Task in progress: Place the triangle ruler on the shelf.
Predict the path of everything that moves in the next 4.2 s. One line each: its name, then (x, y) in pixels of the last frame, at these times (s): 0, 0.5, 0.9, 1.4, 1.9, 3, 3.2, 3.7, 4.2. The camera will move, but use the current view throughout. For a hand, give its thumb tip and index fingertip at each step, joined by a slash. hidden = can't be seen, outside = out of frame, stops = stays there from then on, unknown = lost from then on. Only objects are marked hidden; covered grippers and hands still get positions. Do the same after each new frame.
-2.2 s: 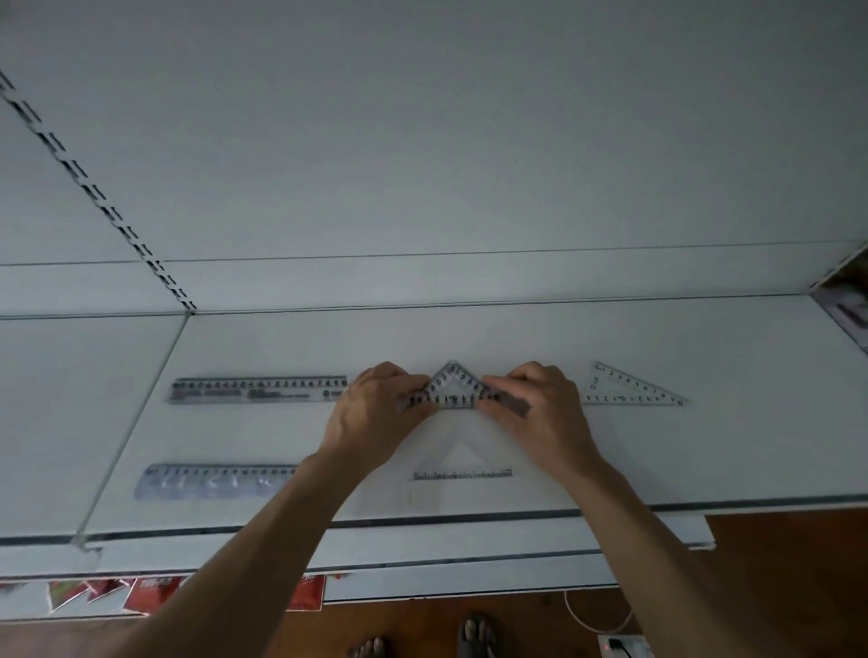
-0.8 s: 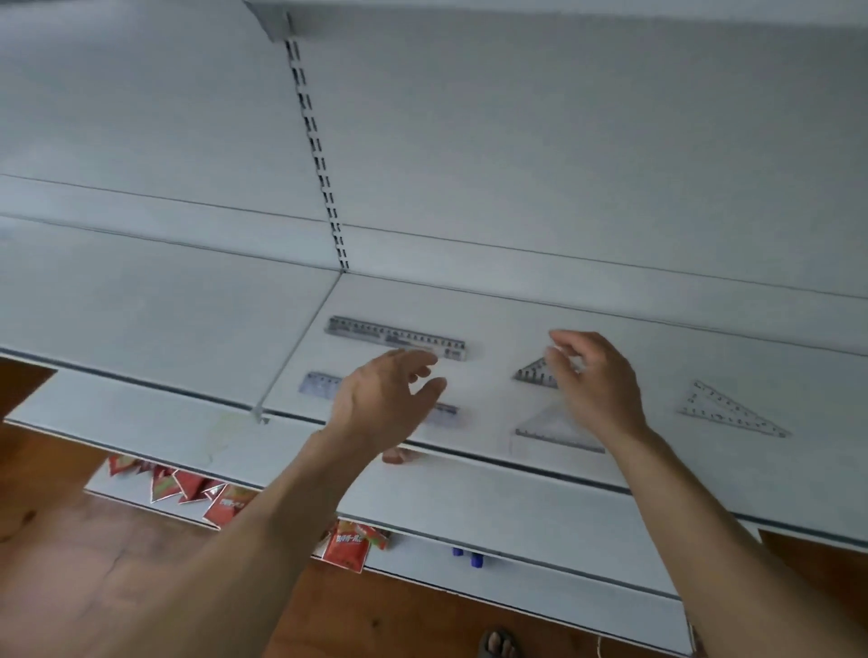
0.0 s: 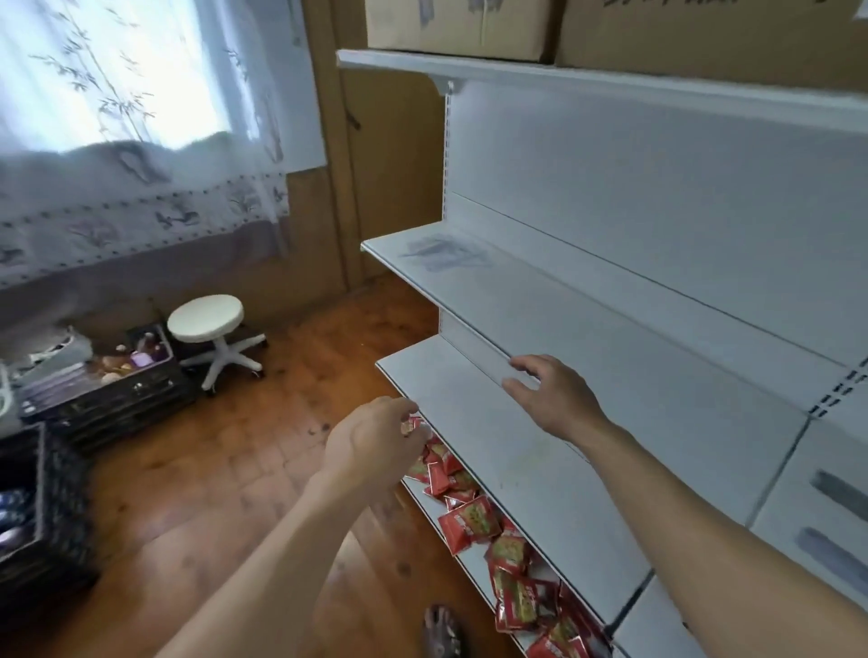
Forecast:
clear narrow triangle ruler: hidden hidden hidden hidden hidden (452, 232) (466, 261) (533, 414) outside
left hand: (428, 417)/(420, 398) (377, 294)/(374, 289) (385, 252)/(386, 253) (411, 249)/(418, 236) (405, 227)/(415, 229) (441, 232)/(456, 227) (462, 255)/(467, 254) (530, 393)/(534, 396) (709, 624)/(740, 646)
right hand: (505, 376)/(509, 358) (419, 283)/(427, 276) (420, 255)/(430, 248) (427, 246)/(431, 234) (430, 249)/(437, 239) (454, 235)/(459, 240) (471, 266)/(473, 267) (543, 439)/(544, 433) outside

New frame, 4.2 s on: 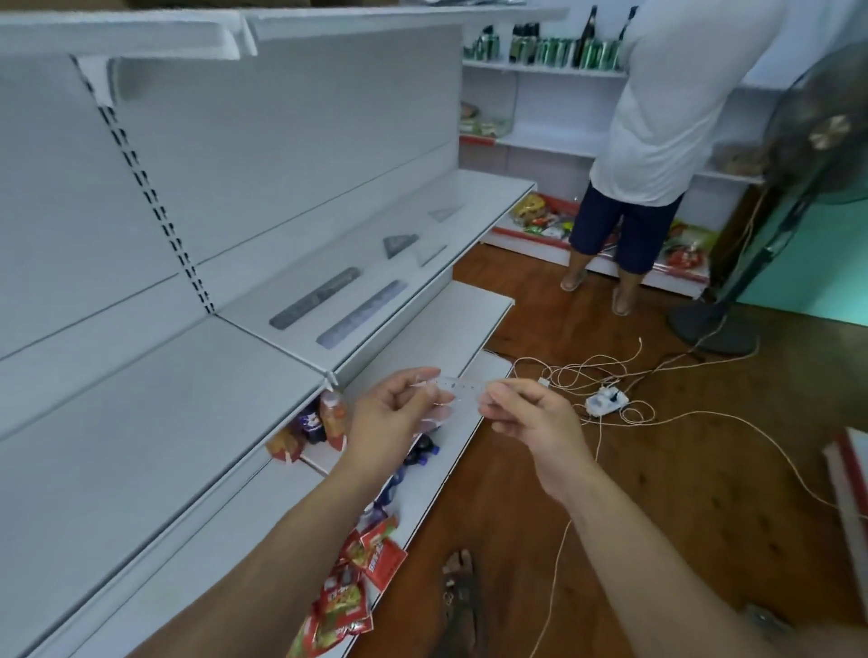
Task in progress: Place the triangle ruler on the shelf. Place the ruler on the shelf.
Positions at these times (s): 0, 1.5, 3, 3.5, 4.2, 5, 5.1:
clear narrow triangle ruler: (461, 392) (449, 202) (440, 218) (442, 215) stops
left hand: (434, 385)/(442, 371) (452, 200)/(429, 185) (441, 216)/(424, 214) (446, 208)/(427, 208) (396, 302)/(371, 311) outside outside
right hand: (488, 387)/(482, 387) (469, 193)/(461, 191) (460, 207)/(454, 204) (461, 202)/(452, 199) (376, 268)/(363, 273) outside outside

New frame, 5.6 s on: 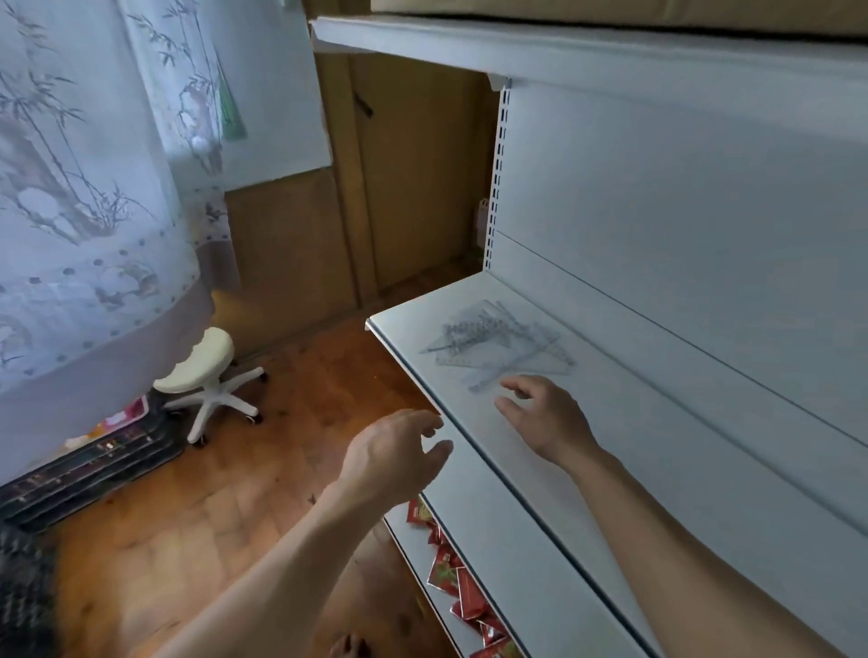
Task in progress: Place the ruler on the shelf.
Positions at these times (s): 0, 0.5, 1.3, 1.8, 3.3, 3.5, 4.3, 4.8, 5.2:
clear straight ruler: (507, 369) (507, 369) (536, 365) (594, 418) hidden hidden hidden outside outside
left hand: (455, 432)/(445, 410) (486, 374)/(487, 350) (476, 351)/(483, 356) (533, 390)/(544, 398) unknown
right hand: (499, 398)/(499, 384) (535, 367)/(539, 355) (583, 358)/(614, 373) (575, 423)/(610, 397) unknown

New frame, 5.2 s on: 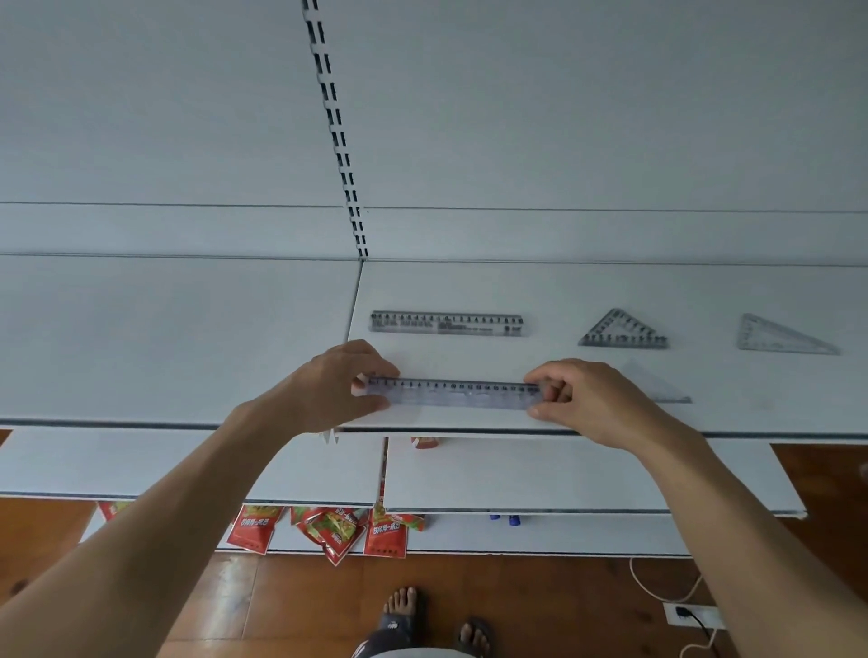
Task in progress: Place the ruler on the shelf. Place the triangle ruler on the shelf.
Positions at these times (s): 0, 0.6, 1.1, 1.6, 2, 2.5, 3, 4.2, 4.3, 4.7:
clear straight ruler: (454, 393) (454, 393) (431, 392) stops
left hand: (387, 398)/(399, 372) (381, 404)/(382, 357) (272, 467)/(262, 443) outside outside outside outside outside outside outside
right hand: (529, 409)/(523, 384) (535, 401)/(532, 369) (396, 383)/(389, 362) outside outside outside outside outside outside outside

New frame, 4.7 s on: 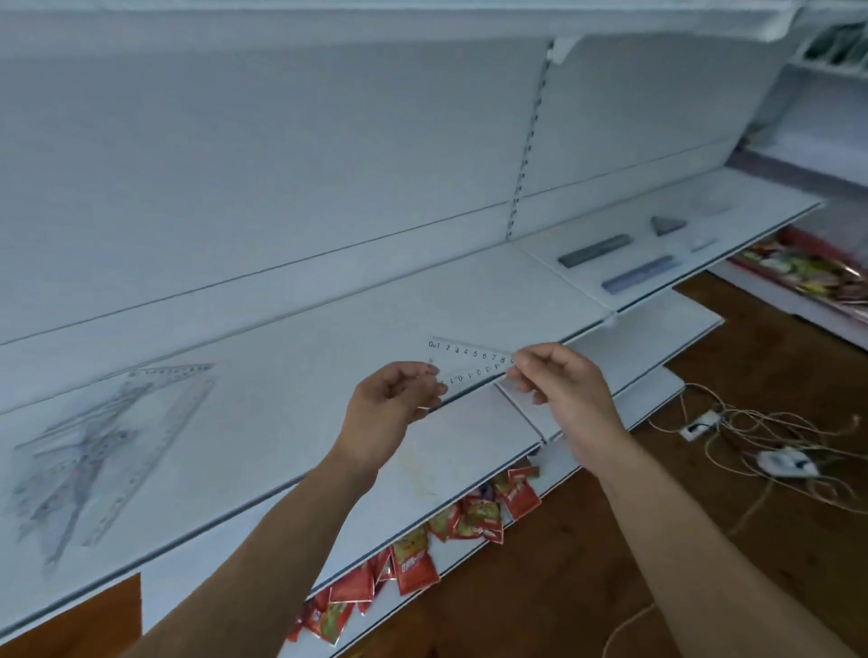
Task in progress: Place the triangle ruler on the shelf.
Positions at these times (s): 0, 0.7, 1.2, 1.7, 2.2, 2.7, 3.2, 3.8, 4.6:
clear narrow triangle ruler with bold numbers: (462, 362) (758, 343) (786, 238) (742, 207) (733, 192) (713, 203) (708, 209) (707, 209) (719, 202)
left hand: (433, 383)/(436, 376) (739, 339)/(739, 350) (763, 236)/(771, 238) (727, 212)/(733, 211) (728, 190)/(716, 190) (717, 204)/(695, 201) (711, 208)/(690, 206) (709, 211)/(688, 207) (732, 198)/(717, 196)
right hand: (518, 358)/(512, 361) (812, 350)/(808, 348) (827, 242)/(820, 244) (775, 207)/(770, 208) (755, 195)/(750, 189) (735, 203)/(729, 197) (731, 206)/(725, 202) (732, 205)/(728, 201) (718, 192)/(707, 189)

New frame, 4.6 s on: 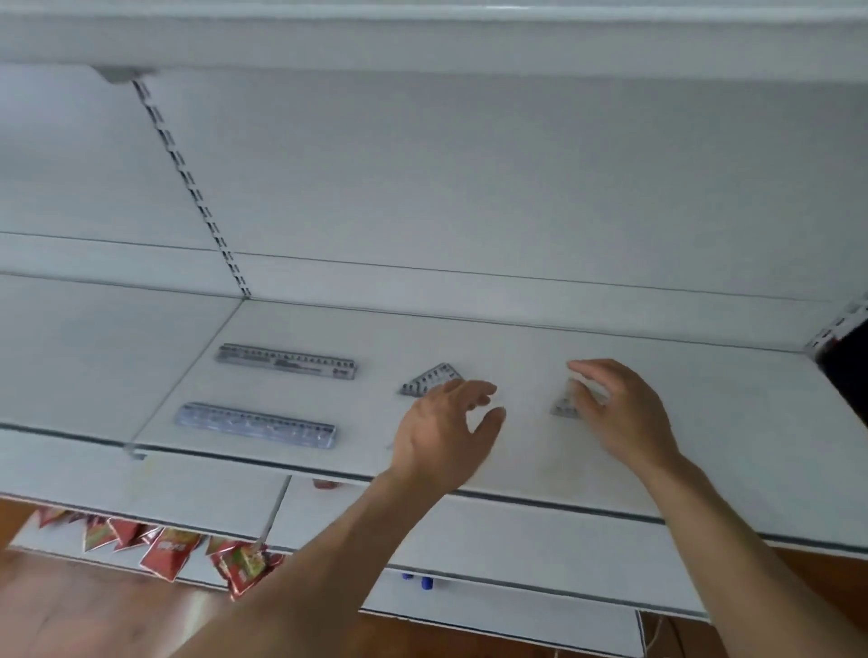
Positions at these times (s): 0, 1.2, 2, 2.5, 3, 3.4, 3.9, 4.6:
left hand: (499, 405)/(495, 386) outside outside outside outside outside outside outside
right hand: (573, 384)/(568, 368) outside outside outside outside outside outside outside

